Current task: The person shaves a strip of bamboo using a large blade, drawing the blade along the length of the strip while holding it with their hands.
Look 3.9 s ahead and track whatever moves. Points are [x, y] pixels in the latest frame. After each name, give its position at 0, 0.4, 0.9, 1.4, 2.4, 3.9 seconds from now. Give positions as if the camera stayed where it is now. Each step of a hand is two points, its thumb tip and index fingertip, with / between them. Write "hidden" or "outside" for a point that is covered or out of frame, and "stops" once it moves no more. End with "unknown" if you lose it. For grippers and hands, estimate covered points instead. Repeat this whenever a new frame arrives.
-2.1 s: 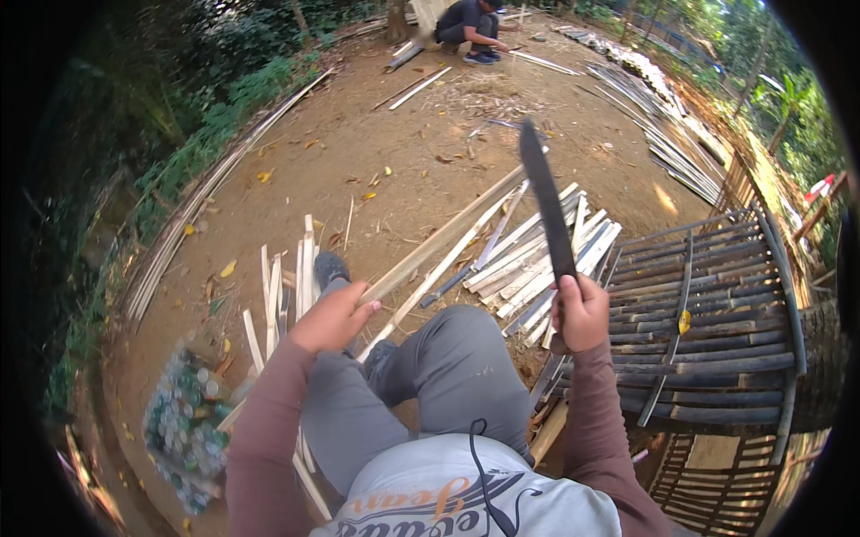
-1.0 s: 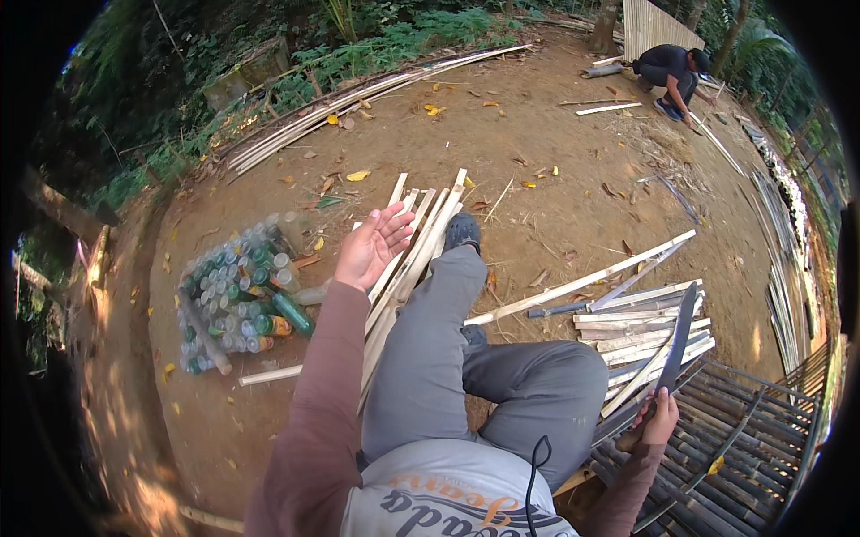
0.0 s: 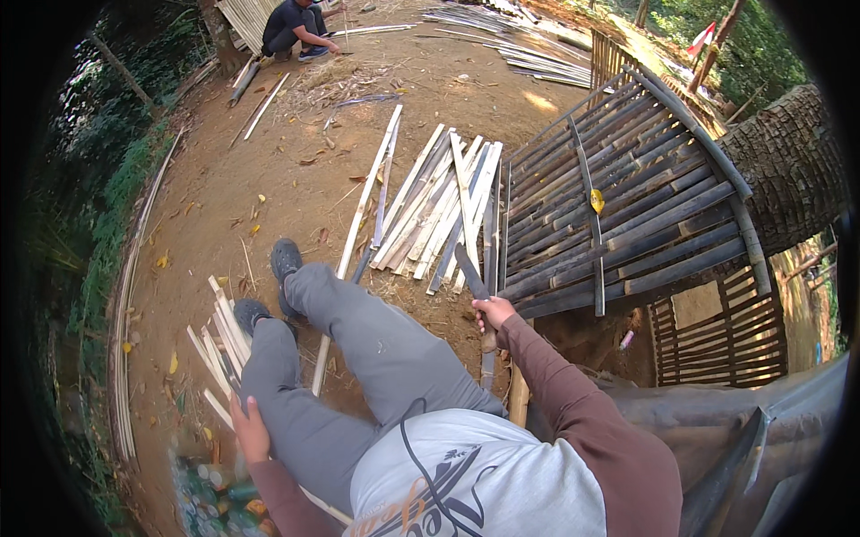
dark-bladed machete: [477, 289] [477, 309] [476, 297] [479, 271] [476, 260] [473, 257]
pale bamboo strip: [465, 201] [465, 201] [465, 201] [465, 201] [466, 195] [428, 227]
left hand: [247, 400]/[231, 392] [253, 409]/[238, 402] [359, 357]/[342, 319] [224, 423]/[233, 429] [219, 414]/[241, 411] [403, 280]/[413, 278]
right hand: [472, 302]/[476, 306] [468, 328]/[474, 329] [469, 313]/[474, 313] [473, 293]/[486, 286] [470, 283]/[475, 282] [470, 271]/[469, 283]

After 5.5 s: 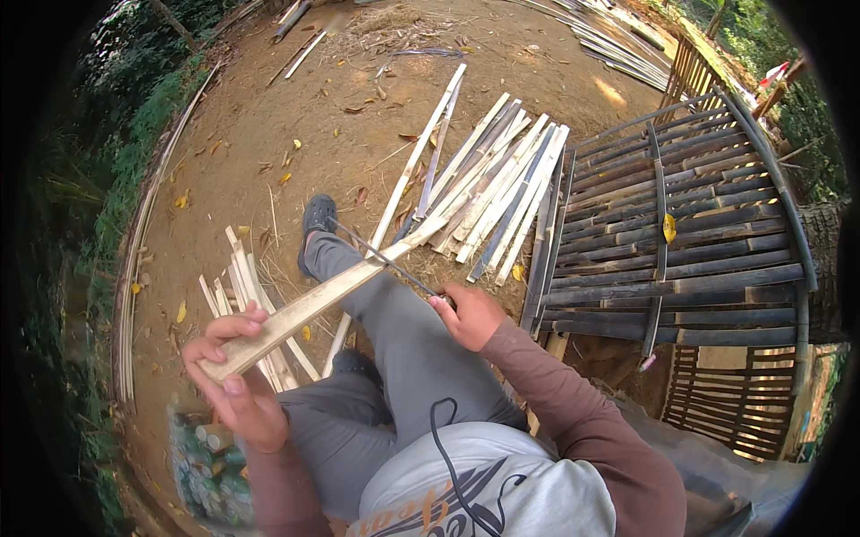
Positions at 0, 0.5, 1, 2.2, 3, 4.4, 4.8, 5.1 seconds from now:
dark-bladed machete: [396, 267] [421, 254] [416, 258] [432, 238] [408, 246] [402, 265] [433, 257] [419, 256]
pale bamboo strip: [360, 274] [347, 271] [351, 279] [376, 268] [358, 265] [343, 279] [344, 278] [328, 279]
left hand: [234, 375]/[220, 349] [203, 322]/[209, 331] [233, 341]/[228, 350] [272, 338]/[245, 337] [249, 311]/[226, 318] [191, 341]/[170, 333] [181, 344]/[162, 336] [176, 347]/[156, 339]
right hand: [432, 302]/[443, 305] [429, 275]/[441, 288] [426, 272]/[437, 285] [446, 260]/[453, 280] [431, 269]/[441, 282] [425, 283]/[438, 298] [438, 272]/[449, 288] [429, 270]/[439, 281]

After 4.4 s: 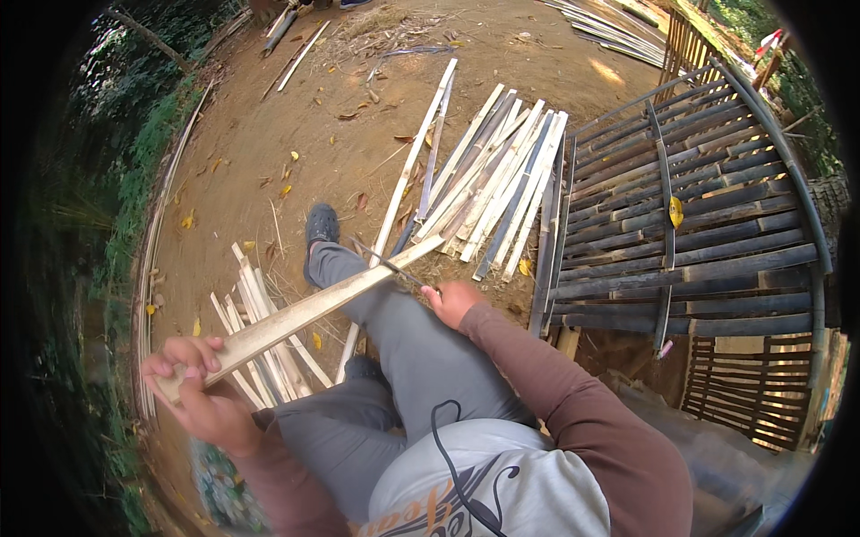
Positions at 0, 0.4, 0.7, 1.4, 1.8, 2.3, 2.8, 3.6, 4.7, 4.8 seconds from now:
dark-bladed machete: [399, 273] [433, 260] [419, 260] [408, 264] [429, 255] [402, 268] [395, 251] [381, 262] [416, 269] [379, 273]
pale bamboo strip: [327, 299] [332, 295] [317, 298] [300, 290] [305, 283] [288, 291] [259, 299] [259, 306] [303, 295] [303, 297]
left hand: [190, 369]/[171, 364] [184, 371]/[166, 365] [180, 373]/[161, 368] [164, 337]/[156, 338] [163, 328]/[157, 329] [164, 331]/[157, 332] [186, 327]/[172, 325] [178, 346]/[162, 340] [174, 343]/[156, 329] [176, 344]/[159, 330]
right hand: [423, 289]/[439, 302] [439, 275]/[452, 290] [429, 274]/[442, 284] [423, 272]/[439, 281] [437, 269]/[451, 281] [430, 279]/[444, 287] [422, 267]/[432, 275] [410, 277]/[428, 285] [434, 286]/[448, 297] [413, 295]/[425, 304]

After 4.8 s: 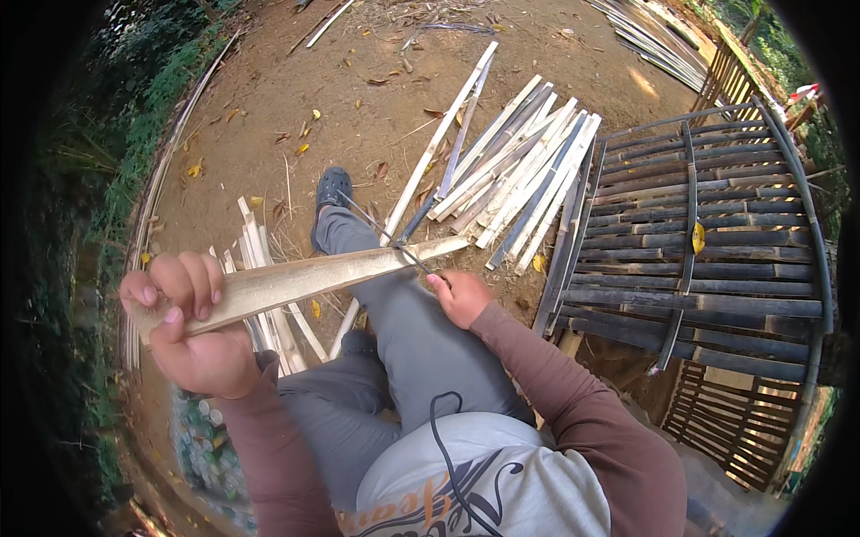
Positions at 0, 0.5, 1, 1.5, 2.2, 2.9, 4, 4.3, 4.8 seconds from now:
dark-bladed machete: [400, 248] [421, 251] [412, 252] [422, 257] [479, 242] [368, 206] [518, 210] [555, 281] [445, 317]
pale bamboo strip: [336, 271] [370, 293] [379, 275] [387, 261] [378, 257] [288, 250] [396, 279] [420, 314] [447, 314]
left hand: [175, 314]/[154, 294] [213, 360]/[185, 339] [135, 370]/[169, 321] [125, 346]/[174, 334] [108, 300]/[151, 289] unknown
right hand: [434, 277]/[442, 287] [452, 283]/[456, 297] [448, 283]/[454, 298] [453, 280]/[453, 297] [479, 255]/[489, 277] [438, 276]/[456, 253] [510, 213]/[509, 236] [543, 300]/[543, 321] [475, 341]/[494, 330]

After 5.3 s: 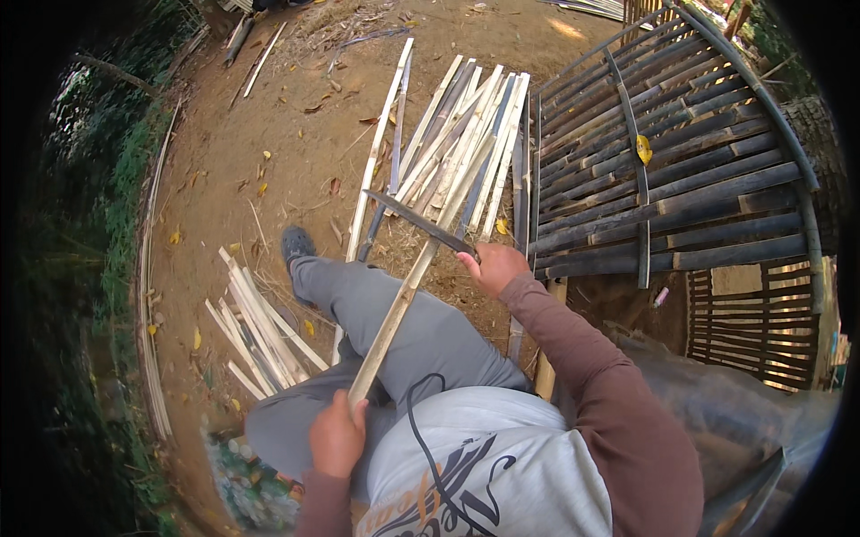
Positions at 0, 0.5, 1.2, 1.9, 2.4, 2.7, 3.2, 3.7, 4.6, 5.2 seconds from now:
dark-bladed machete: [433, 230] [439, 236] [534, 160] [438, 274] [462, 219] [453, 245] [494, 208] [461, 234] [463, 241] [437, 280]
pale bamboo strip: [407, 290] [409, 293] [403, 300] [400, 309] [396, 313] [392, 320] [391, 325] [381, 337] [383, 329] [398, 319]
left hand: [364, 404]/[349, 405] [356, 416]/[341, 413] [331, 434]/[319, 433] [347, 416]/[322, 419] [341, 430]/[318, 435] [339, 429]/[314, 432] [340, 434]/[316, 436] [323, 445]/[301, 448] [338, 439]/[312, 444] [363, 419]/[341, 426]
right hand: [459, 259]/[482, 261] [467, 252]/[488, 258] [537, 175]/[542, 195] [473, 288]/[492, 282] [489, 248]/[505, 262] [481, 266]/[501, 275] [505, 232]/[521, 248] [490, 250]/[510, 261] [486, 262]/[505, 270] [469, 297]/[492, 296]

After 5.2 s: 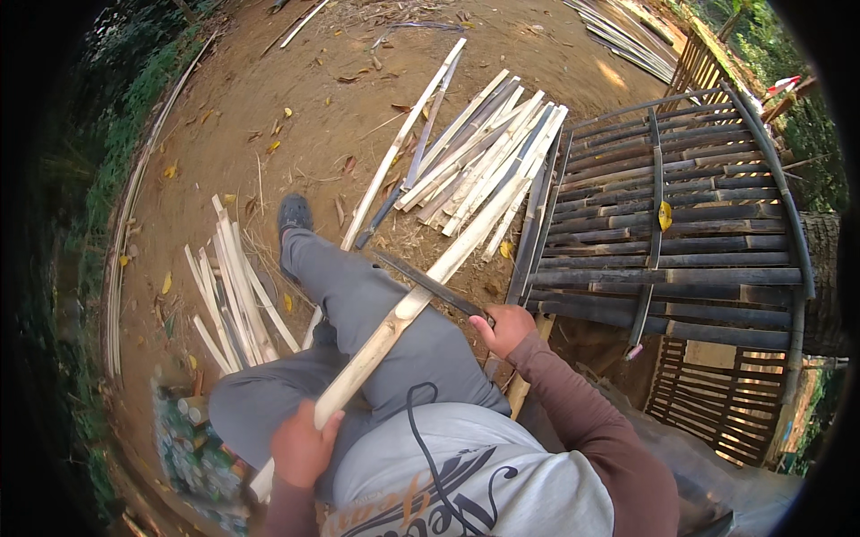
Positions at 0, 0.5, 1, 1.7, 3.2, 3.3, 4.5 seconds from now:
dark-bladed machete: [441, 291] [475, 226] [574, 216] [483, 254] [457, 259] [450, 270] [527, 215]
left hand: [339, 418]/[314, 420] [334, 409]/[309, 412] [316, 422]/[291, 426] [337, 411]/[313, 415] [320, 424]/[293, 425] [326, 420]/[299, 422] [358, 394]/[332, 398]
right hand: [471, 316]/[490, 320] [500, 262]/[511, 277] [576, 233]/[574, 255] [503, 282]/[516, 293] [483, 290]/[497, 301] [476, 301]/[493, 311] [533, 235]/[537, 251]

